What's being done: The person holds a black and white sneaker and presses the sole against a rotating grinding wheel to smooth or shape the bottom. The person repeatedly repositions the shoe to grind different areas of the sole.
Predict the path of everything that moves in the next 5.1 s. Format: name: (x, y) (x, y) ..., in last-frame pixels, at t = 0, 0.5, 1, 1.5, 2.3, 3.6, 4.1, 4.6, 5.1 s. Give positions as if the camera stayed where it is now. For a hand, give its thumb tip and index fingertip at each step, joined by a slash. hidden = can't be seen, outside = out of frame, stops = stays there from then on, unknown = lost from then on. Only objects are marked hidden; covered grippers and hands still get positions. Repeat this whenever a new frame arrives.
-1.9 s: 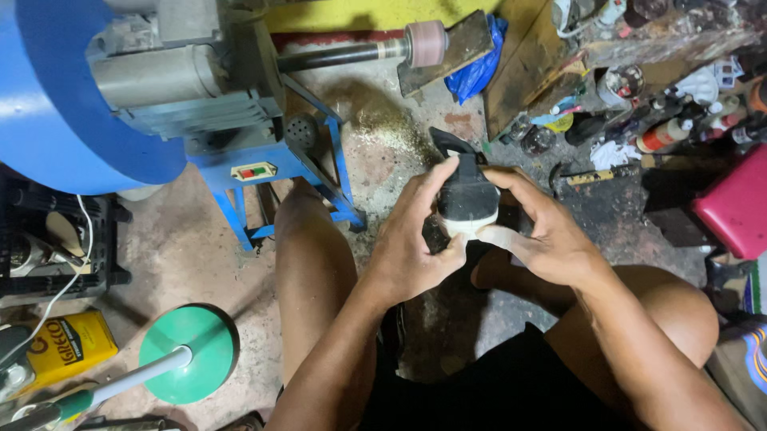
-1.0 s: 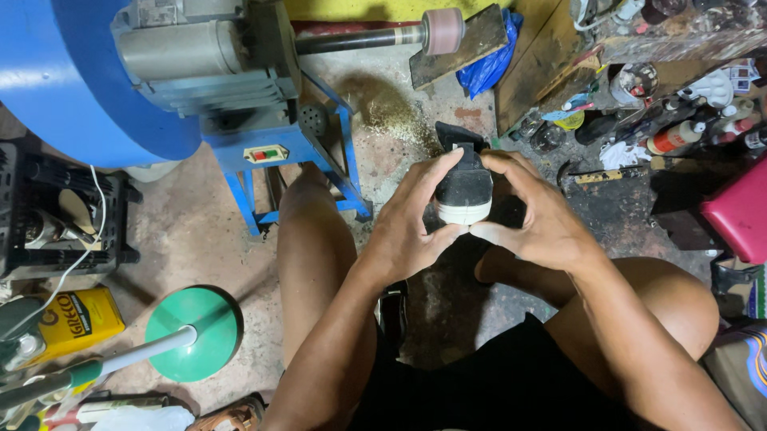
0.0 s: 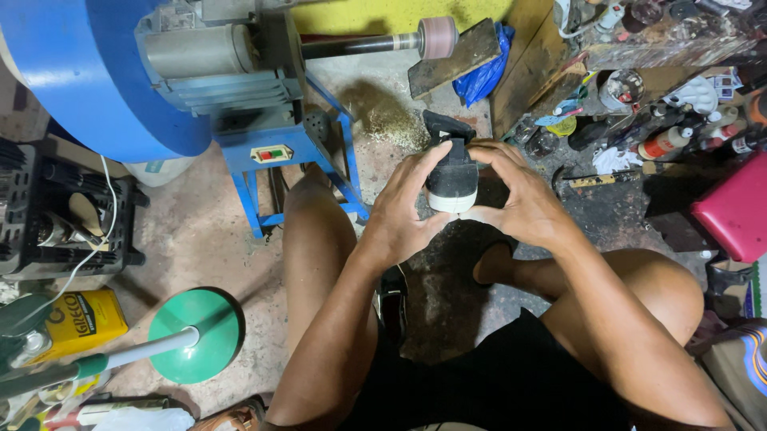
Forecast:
black sneaker with white sole: (452, 171) (449, 178) (462, 187) (485, 194) (479, 197) (572, 250) (506, 267) hidden hidden
black sneaker with white sole: (392, 302) (392, 302) (392, 302) (392, 302) (392, 302) (392, 302) (392, 302) (405, 293) (392, 293)
left hand: (448, 216)/(445, 143) (451, 219)/(441, 143) (461, 232)/(463, 152) (334, 167)/(333, 172) (300, 204)/(307, 192) (290, 209)/(299, 197) (281, 233)/(272, 230) (442, 233)/(430, 230) (438, 302)/(430, 298)
right hand: (462, 216)/(469, 154) (462, 220)/(468, 158) (475, 177)/(482, 175) (481, 181)/(482, 189) (475, 172)/(475, 181) (559, 300)/(565, 284) (488, 306)/(501, 293) (487, 308)/(493, 306) (519, 329)/(520, 330)

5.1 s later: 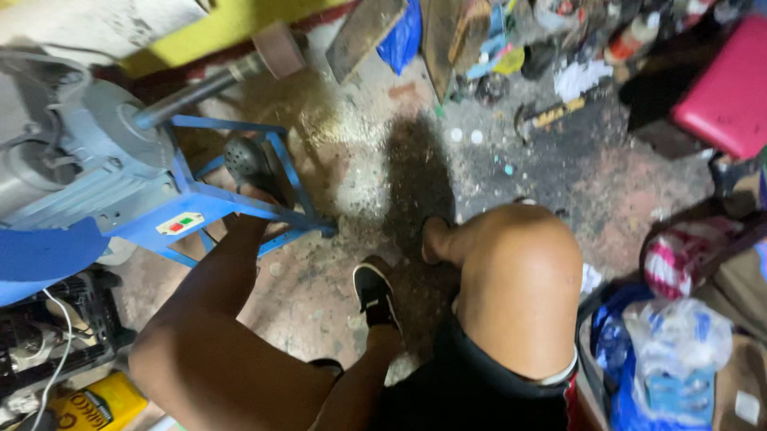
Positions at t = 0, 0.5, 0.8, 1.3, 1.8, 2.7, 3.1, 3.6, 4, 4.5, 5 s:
black sneaker with white sole: (378, 304) (389, 275) (394, 266) (364, 346) (362, 336) (397, 277) (424, 294) (396, 256) (363, 220) (360, 168) (344, 134)
left hand: (422, 306)/(414, 303) (407, 300)/(400, 298) (380, 253)/(376, 255) (376, 314)/(362, 288) (376, 307)/(362, 289) (386, 234)/(397, 246) (412, 279)/(405, 248) (301, 212)/(344, 191) (266, 213)/(303, 183) (321, 181)/(322, 163) (350, 131)/(369, 132)
right hand: (514, 307)/(516, 305) (597, 314)/(589, 309) (652, 305)/(637, 298) (646, 363)/(641, 346) (665, 428)/(685, 388) (396, 338)/(436, 256) (459, 275)/(453, 238) (439, 261)/(428, 235) (431, 299)/(430, 209) (404, 132)/(403, 116) (365, 106)/(375, 103)

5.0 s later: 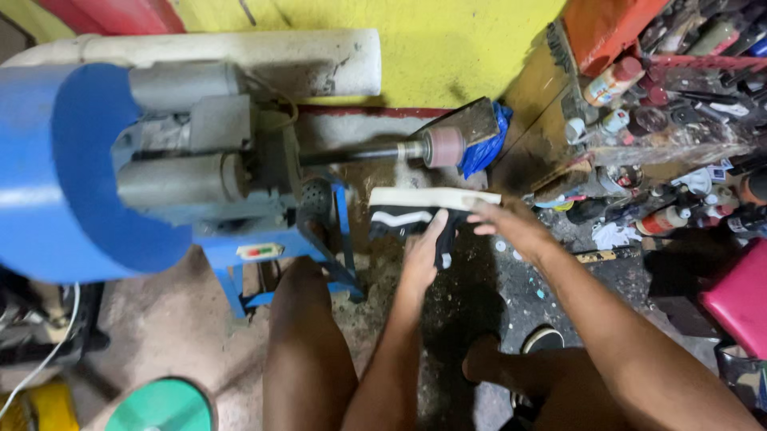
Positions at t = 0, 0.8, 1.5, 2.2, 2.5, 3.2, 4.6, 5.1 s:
black sneaker with white sole: (431, 213) (412, 204) (414, 200) (416, 199) (418, 195) stops
left hand: (438, 213)/(448, 217) (419, 195)/(432, 193) (425, 191)/(436, 193) (420, 197)/(432, 189) (419, 192)/(431, 188) (428, 191)/(438, 192) (407, 192)/(426, 195) (414, 192)/(433, 198)
right hand: (469, 201)/(466, 198) (435, 188)/(440, 188) (443, 185)/(448, 181) (437, 195)/(451, 174) (437, 188)/(451, 170) (446, 183)/(454, 170) (448, 187)/(451, 172) (455, 187)/(460, 167)

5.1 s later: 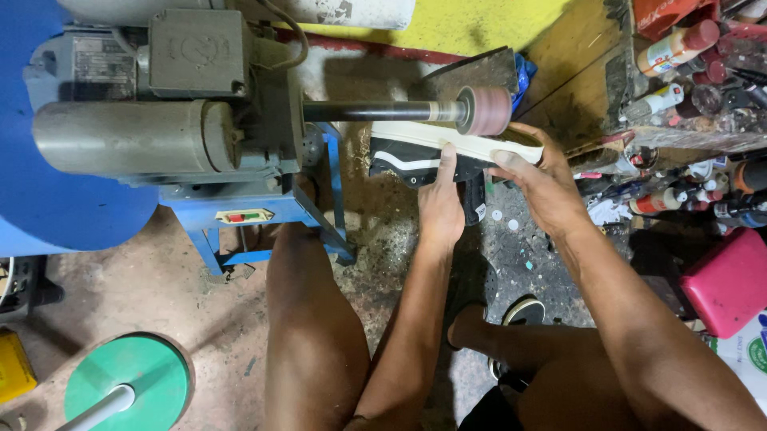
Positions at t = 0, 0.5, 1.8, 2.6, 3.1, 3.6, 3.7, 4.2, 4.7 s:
black sneaker with white sole: (452, 152) (452, 151) (458, 151) (447, 151) (458, 152) (465, 152) (465, 151) (462, 148) (469, 147)
left hand: (443, 150)/(459, 157) (435, 149)/(453, 148) (437, 155)/(454, 149) (439, 148)/(439, 145) (450, 149)/(456, 153) stops
right hand: (503, 154)/(508, 126) (485, 158)/(501, 131) (503, 159)/(510, 132) (507, 148)/(500, 126) (517, 150)/(510, 128) (525, 152)/(520, 127) (520, 158)/(519, 128) (502, 155)/(506, 132) (510, 156)/(515, 131)

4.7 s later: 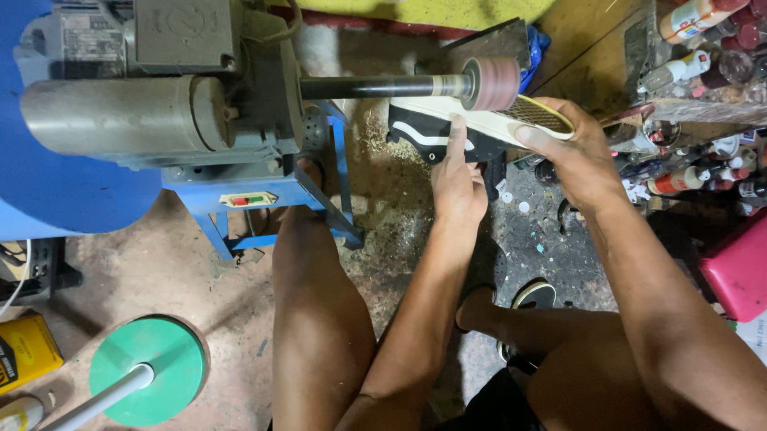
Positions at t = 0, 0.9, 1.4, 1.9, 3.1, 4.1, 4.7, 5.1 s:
black sneaker with white sole: (477, 126) (480, 134) (480, 130) (479, 130) (484, 131) (502, 130) (514, 138) (505, 132)
left hand: (455, 122)/(469, 130) (455, 133)/(469, 131) (433, 131)/(432, 121) (435, 126)/(430, 118) (434, 121)/(436, 114) (446, 119)/(457, 116) (436, 130)/(455, 120) (427, 120)/(443, 112)
right hand: (520, 134)/(526, 107) (524, 146)/(531, 113) (539, 127)/(534, 104) (540, 124)/(533, 105) (520, 141)/(537, 111) (542, 147)/(561, 109) (569, 155)/(572, 116) (561, 143)/(561, 109)

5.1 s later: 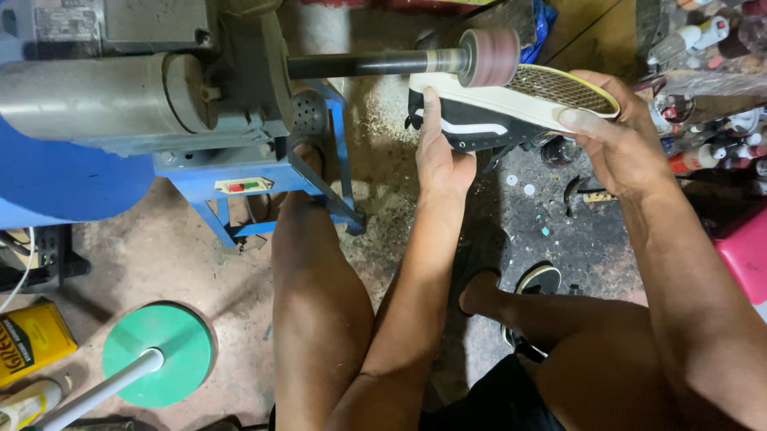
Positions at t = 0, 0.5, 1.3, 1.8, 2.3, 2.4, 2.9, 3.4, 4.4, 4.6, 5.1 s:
black sneaker with white sole: (508, 108) (519, 107) (499, 121) (498, 110) (513, 123) (515, 125) (510, 113) (521, 109) (522, 105) (523, 105) (545, 99)
left hand: (425, 97)/(443, 89) (436, 99)/(455, 93) (443, 89)/(454, 79) (439, 77)/(455, 70) (453, 89)/(468, 80) (454, 96)/(468, 86) (421, 104)/(448, 90) (429, 99)/(454, 85) (427, 101)/(454, 87) (428, 100)/(454, 84) (438, 99)/(467, 84)
right hand: (568, 116)/(567, 80) (580, 126)/(586, 80) (519, 156)/(546, 112) (503, 145)/(546, 91) (527, 167)/(563, 102) (531, 174)/(573, 103) (536, 164)/(572, 89) (580, 121)/(594, 76) (572, 122)/(592, 77) (574, 120)/(592, 73) (590, 118)/(612, 71)

